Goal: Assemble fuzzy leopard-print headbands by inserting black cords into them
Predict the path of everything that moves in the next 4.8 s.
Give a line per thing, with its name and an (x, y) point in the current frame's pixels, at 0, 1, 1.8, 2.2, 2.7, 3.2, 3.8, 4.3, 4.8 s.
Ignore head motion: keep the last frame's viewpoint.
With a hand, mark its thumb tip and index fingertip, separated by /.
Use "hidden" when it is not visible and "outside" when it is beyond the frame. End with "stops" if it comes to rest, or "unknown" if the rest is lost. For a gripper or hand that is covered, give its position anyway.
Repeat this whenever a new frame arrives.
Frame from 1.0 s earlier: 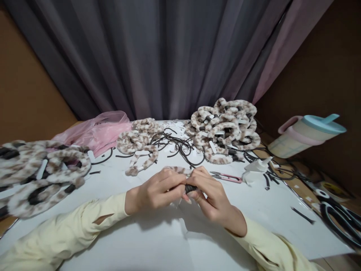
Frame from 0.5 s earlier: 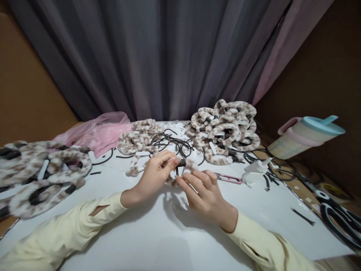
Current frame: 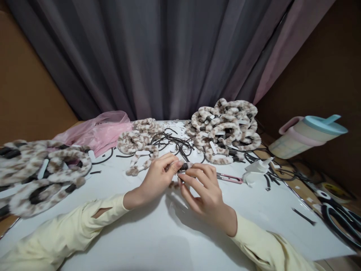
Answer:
fuzzy leopard-print headband with black cord wrap: (182, 172) (189, 183) (187, 182) (186, 181) (184, 183) (180, 193) (179, 192) (182, 188) (182, 189)
left hand: (182, 160)/(178, 172) (188, 180)/(183, 188) (186, 179)/(182, 179) (184, 175)/(182, 176) (185, 172)/(176, 183) (190, 171)/(177, 187) (187, 166)/(175, 183) (190, 167)/(173, 186) (189, 171)/(186, 186)
right hand: (184, 183)/(180, 179) (192, 171)/(191, 175) (195, 177)/(184, 177) (191, 179)/(182, 174) (194, 178)/(183, 169) (193, 176)/(187, 170) (189, 178)/(189, 174) (196, 178)/(192, 175) (203, 181)/(194, 179)

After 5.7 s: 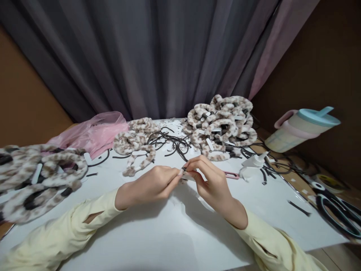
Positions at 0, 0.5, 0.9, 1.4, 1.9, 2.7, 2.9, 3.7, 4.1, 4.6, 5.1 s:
fuzzy leopard-print headband with black cord wrap: (184, 178) (182, 175) (183, 173) (172, 184) (175, 175) (171, 179) (170, 181) (171, 180) (173, 179) stops
left hand: (180, 177)/(174, 187) (175, 179)/(171, 185) (177, 174)/(176, 180) (187, 170)/(189, 180) (182, 175)/(186, 172) (185, 171)/(184, 173) (184, 164)/(184, 175) (182, 161)/(180, 173) (185, 164)/(179, 173) (182, 162)/(182, 171) (181, 161)/(172, 172)
right hand: (194, 168)/(188, 175) (187, 172)/(179, 170) (192, 170)/(182, 170) (188, 176)/(182, 171) (188, 181)/(179, 171) (186, 179)/(183, 166) (187, 178)/(187, 162) (183, 172)/(185, 165) (185, 174)/(184, 181) (181, 173)/(181, 177) (187, 173)/(182, 178)

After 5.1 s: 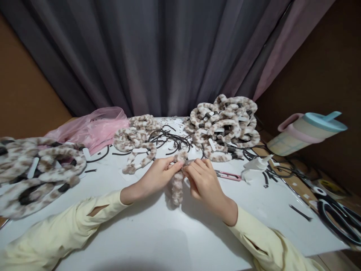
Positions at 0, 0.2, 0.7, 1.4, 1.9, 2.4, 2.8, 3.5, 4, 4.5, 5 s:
fuzzy leopard-print headband with black cord wrap: (178, 180) (179, 180) (180, 174) (184, 166) (188, 181) (189, 181) (190, 182) (187, 179) stops
white glue bottle with tissue: (256, 168) (256, 168) (256, 168) (256, 168) (256, 168) (256, 168) (255, 168) (199, 186) (200, 186) stops
left hand: (184, 161)/(175, 172) (184, 162)/(171, 172) (183, 159)/(172, 167) (182, 164)/(180, 174) (185, 173)/(182, 183) (185, 175)/(182, 184) stops
right hand: (190, 173)/(184, 178) (194, 173)/(188, 179) (182, 167)/(184, 174) (179, 179)/(180, 180) unknown

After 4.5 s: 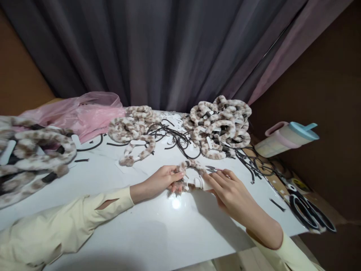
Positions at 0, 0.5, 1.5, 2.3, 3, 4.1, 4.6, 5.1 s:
white glue bottle with tissue: (203, 181) (204, 181) (204, 184) (258, 182) (258, 179) (234, 173) (255, 176) (255, 178)
right hand: (217, 184)/(202, 177) (218, 185)/(203, 178) (215, 187)/(204, 180) (251, 179)/(260, 178) (250, 178)/(258, 176) (230, 168)/(244, 176) (252, 173)/(255, 176) (253, 179)/(257, 178)

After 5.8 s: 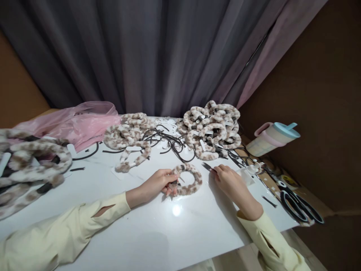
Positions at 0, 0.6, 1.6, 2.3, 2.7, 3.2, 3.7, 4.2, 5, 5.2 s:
fuzzy leopard-print headband with black cord wrap: (186, 180) (186, 180) (190, 192) (191, 194) (191, 192) (187, 182) (184, 181) (184, 177) stops
pink thread snips: (212, 170) (222, 176) (208, 199) (206, 198) (207, 196) (214, 200) (215, 205) (215, 204) (218, 203) (213, 202)
left hand: (183, 174)/(177, 182) (184, 171)/(179, 180) (184, 168)/(193, 179) (187, 170)/(194, 184) (188, 168)/(194, 182) (192, 175)/(192, 186) (193, 176)/(193, 184) (196, 176)/(194, 183) (191, 172)/(191, 177) (190, 172)/(193, 177)
right hand: (218, 173)/(216, 177) (224, 177)/(222, 173) (194, 200)/(190, 193) (192, 200)/(189, 194) (194, 197)/(191, 193) (199, 198)/(194, 191) (204, 202)/(200, 191) (204, 201)/(201, 187) (203, 201)/(199, 191) (203, 200)/(196, 189)

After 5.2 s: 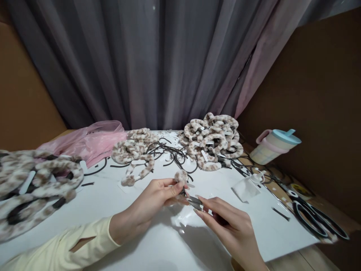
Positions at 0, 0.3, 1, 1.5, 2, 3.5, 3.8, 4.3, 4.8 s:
fuzzy leopard-print headband with black cord wrap: (182, 188) (182, 189) (183, 189) (182, 190) (179, 184) (175, 169) (176, 163) (178, 161) (176, 160)
pink thread snips: (202, 206) (202, 206) (201, 207) (197, 207) (190, 199) (183, 180) (185, 176) stops
left hand: (188, 182)/(193, 188) (189, 183)/(194, 191) (188, 183)/(195, 193) (186, 183)/(193, 196) (185, 176)/(189, 192) (181, 163)/(186, 174) (185, 160)/(185, 171) (184, 159)/(186, 168) (184, 160)/(182, 171)
right hand: (203, 211)/(195, 199) (204, 212)/(197, 199) (204, 211)/(197, 198) (200, 212)/(194, 199) (195, 203)/(188, 193) (186, 184)/(182, 175) (187, 179)/(183, 169) stops

